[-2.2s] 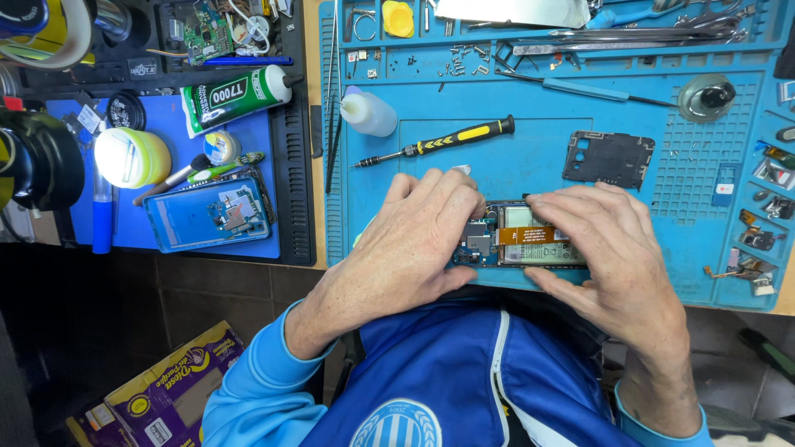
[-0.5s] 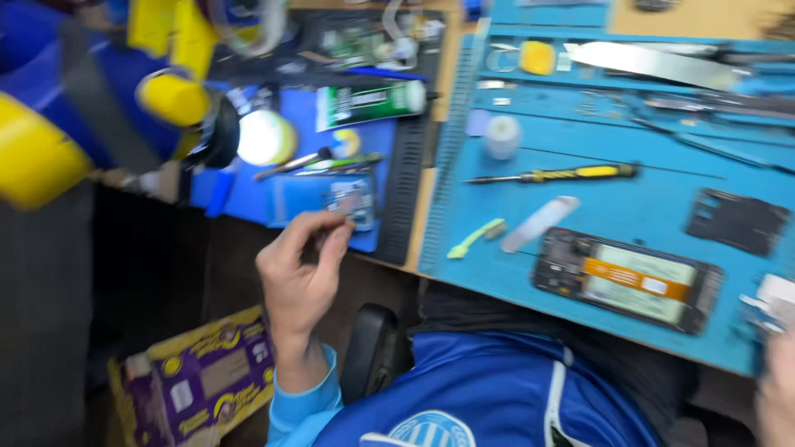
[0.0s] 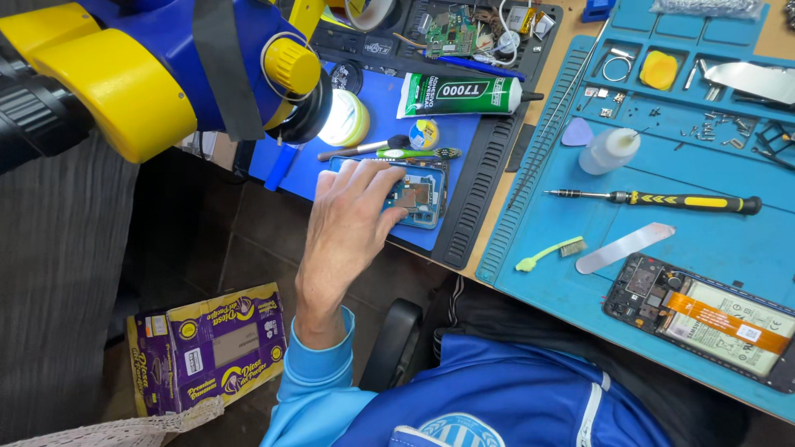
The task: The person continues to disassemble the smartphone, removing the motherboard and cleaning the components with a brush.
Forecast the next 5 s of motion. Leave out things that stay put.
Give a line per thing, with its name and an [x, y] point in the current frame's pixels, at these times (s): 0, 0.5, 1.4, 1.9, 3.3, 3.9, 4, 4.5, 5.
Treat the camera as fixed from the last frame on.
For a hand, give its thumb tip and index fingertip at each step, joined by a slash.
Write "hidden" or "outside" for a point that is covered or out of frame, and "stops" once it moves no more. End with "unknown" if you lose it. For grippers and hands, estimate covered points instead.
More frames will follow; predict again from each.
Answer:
opened black smartphone: [706, 319] [706, 319] [706, 319] [706, 319] [702, 312] [703, 310] [708, 310] [713, 311] [717, 308]
blue motherboard with silver shields and camera: [414, 196] [436, 227] [656, 324] [641, 297] [662, 286] [672, 286] [680, 285] [665, 283] [660, 278]
left hand: [405, 211]/[405, 174] [429, 236]/[422, 215] [614, 361]/[633, 278] [593, 331]/[626, 259] [612, 321]/[654, 251] [634, 337]/[658, 258] [646, 324]/[658, 266] [625, 312]/[657, 278] [620, 303]/[652, 278]

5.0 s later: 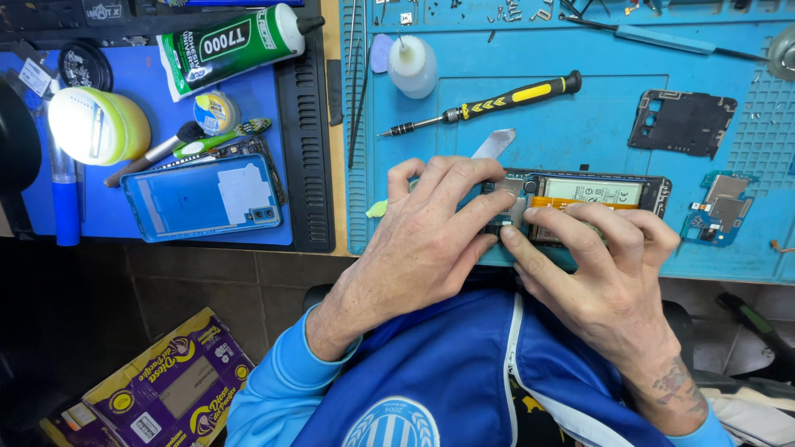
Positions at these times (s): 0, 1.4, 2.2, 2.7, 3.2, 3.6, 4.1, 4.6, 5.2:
blue motherboard with silver shields and camera: [506, 207] [511, 213] [514, 209] [507, 205] [512, 200] [516, 204] [521, 218] stops
left hand: [491, 234]/[509, 201] [516, 244]/[510, 209] [508, 234]/[510, 212] [482, 231]/[488, 239] [498, 237]/[489, 250] [506, 240]/[499, 242] [519, 244]/[512, 211] [528, 231]/[515, 201] [541, 229]/[526, 178]
right hand: [516, 248]/[506, 231] [555, 259]/[557, 217] [537, 228]/[531, 231] [541, 216]/[533, 236] [519, 251]/[518, 254] [537, 240]/[527, 252] [546, 238]/[546, 216] [556, 186]/[553, 178] [559, 180]/[559, 185]

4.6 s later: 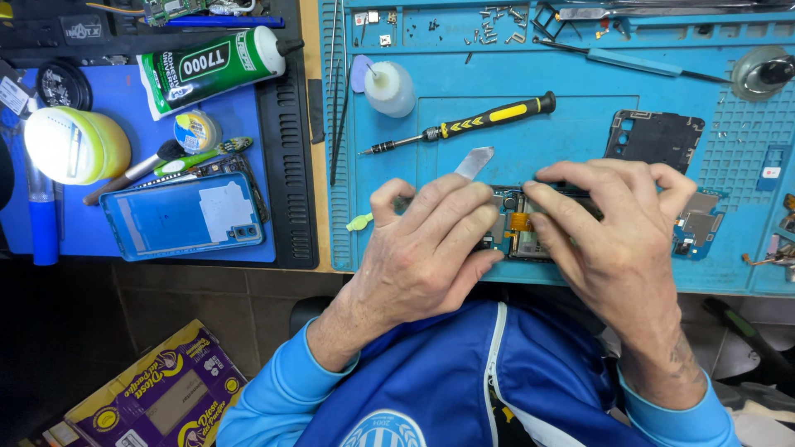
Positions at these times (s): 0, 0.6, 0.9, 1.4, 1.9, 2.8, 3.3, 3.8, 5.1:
opened black smartphone: [553, 223] [553, 222] [556, 224] [557, 223] [560, 222] [565, 210] [561, 211] stops
blue motherboard with silver shields and camera: [499, 225] [496, 226] [498, 228] [506, 226] [510, 224] [515, 213] [504, 213] stops
left hand: [504, 244]/[490, 215] [516, 242]/[500, 192] [523, 241]/[505, 193] [528, 243]/[508, 194] [515, 229]/[502, 198] [510, 188]/[501, 189] [508, 191]/[500, 189] [500, 187]/[493, 192] [498, 190]/[495, 190]
right hand: [532, 199]/[528, 191] [533, 193]/[533, 198] [536, 188]/[535, 200] [538, 189]/[533, 198] [538, 192]/[534, 198] [528, 197]/[525, 191] [529, 192]/[524, 190] [527, 194]/[524, 188] [515, 197]/[512, 187]

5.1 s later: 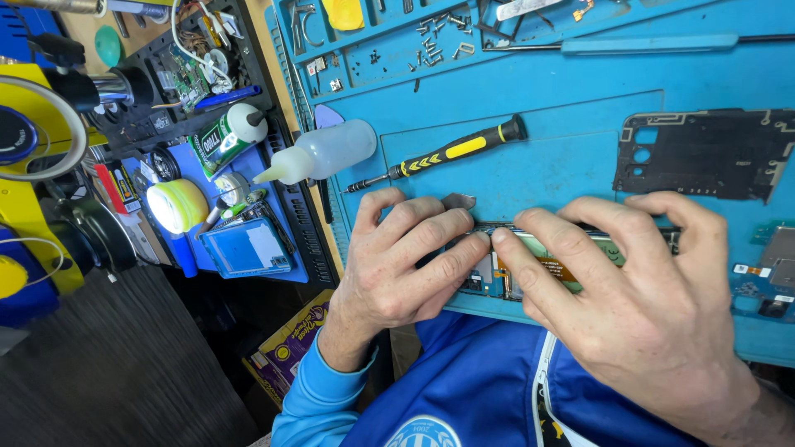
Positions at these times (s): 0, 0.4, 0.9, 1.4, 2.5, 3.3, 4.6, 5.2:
opened black smartphone: [562, 264] [560, 262] [561, 260] [561, 259] [558, 265] [522, 276] [530, 271] [512, 282]
blue motherboard with silver shields and camera: [479, 271] [479, 268] [480, 263] [478, 263] [476, 266] [474, 252] [484, 249] [485, 261]
left hand: [470, 251]/[482, 240] [463, 244]/[475, 236] [466, 239]/[476, 236] [466, 238]/[482, 232] [461, 242]/[477, 237] [438, 323]/[471, 307] [443, 326]/[474, 300] [454, 339]/[461, 317]
right hand: [510, 246]/[506, 233] [506, 244]/[506, 235] [519, 250]/[509, 237] [514, 251]/[507, 236] [525, 238]/[511, 240] [524, 211]/[528, 218] [559, 201]/[560, 216] [499, 326]/[516, 265]

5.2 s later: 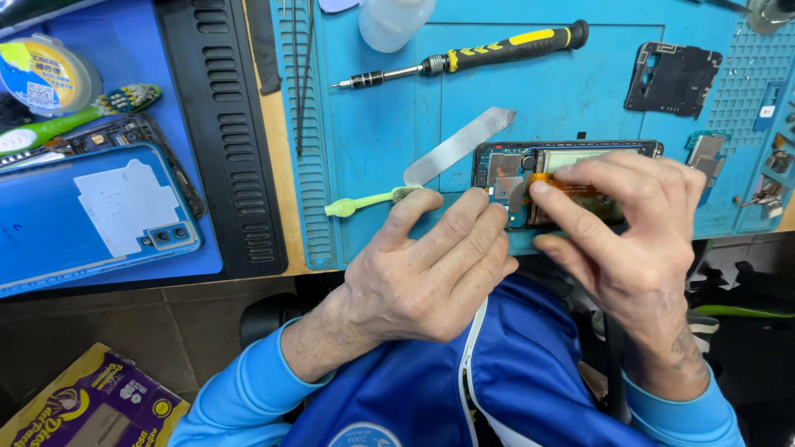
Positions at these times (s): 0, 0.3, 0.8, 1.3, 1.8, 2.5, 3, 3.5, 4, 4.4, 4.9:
small lime-green brush: [373, 200] [373, 200] [373, 200] [373, 200] [373, 200] [373, 200] [373, 200] [374, 200] [386, 192] [368, 167] [381, 178]
left hand: [520, 258]/[498, 244] [520, 257]/[501, 237] [519, 252]/[506, 231] [518, 230]/[510, 225] [516, 232]/[507, 234] [523, 236]/[507, 231] [523, 242]/[508, 233] [484, 254]/[483, 239] [458, 233]/[464, 218] [464, 212]/[479, 194] [445, 222]/[471, 202]
right hand: [541, 242]/[535, 185] [539, 239]/[525, 185] [530, 199]/[542, 203] [539, 216]/[537, 177] [529, 206]/[528, 188] [529, 216]/[523, 195] [542, 208]/[525, 186] [535, 235]/[518, 202] [520, 214]/[496, 207] [513, 261]/[493, 195] [491, 245]/[508, 183]

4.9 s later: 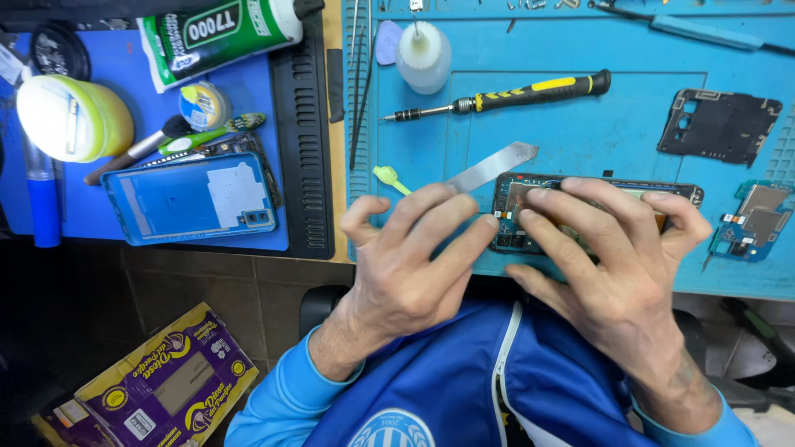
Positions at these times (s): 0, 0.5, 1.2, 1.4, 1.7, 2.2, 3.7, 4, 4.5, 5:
opened black smartphone: [596, 217] [612, 214] [676, 202] [673, 215] [679, 233] hidden [619, 291] [619, 317] [622, 345] [617, 284]
blue motherboard with silver shields and camera: [519, 210] [554, 205] hidden hidden hidden hidden hidden hidden hidden hidden
left hand: [453, 234]/[483, 221] [401, 243]/[415, 225] [422, 223]/[422, 206] [424, 224]/[423, 209] [426, 225]/[425, 211] [429, 226]/[431, 211] [554, 315]/[564, 231] [573, 280]/[625, 284] [582, 332]/[621, 322] [582, 313]/[538, 259]
right hand: [504, 262]/[531, 208] [558, 245]/[553, 183] outside/[676, 89] outside/[695, 102] outside/[650, 130] outside [718, 276]/[626, 200] [691, 325]/[595, 230] [686, 354]/[599, 244] [734, 282]/[595, 196]

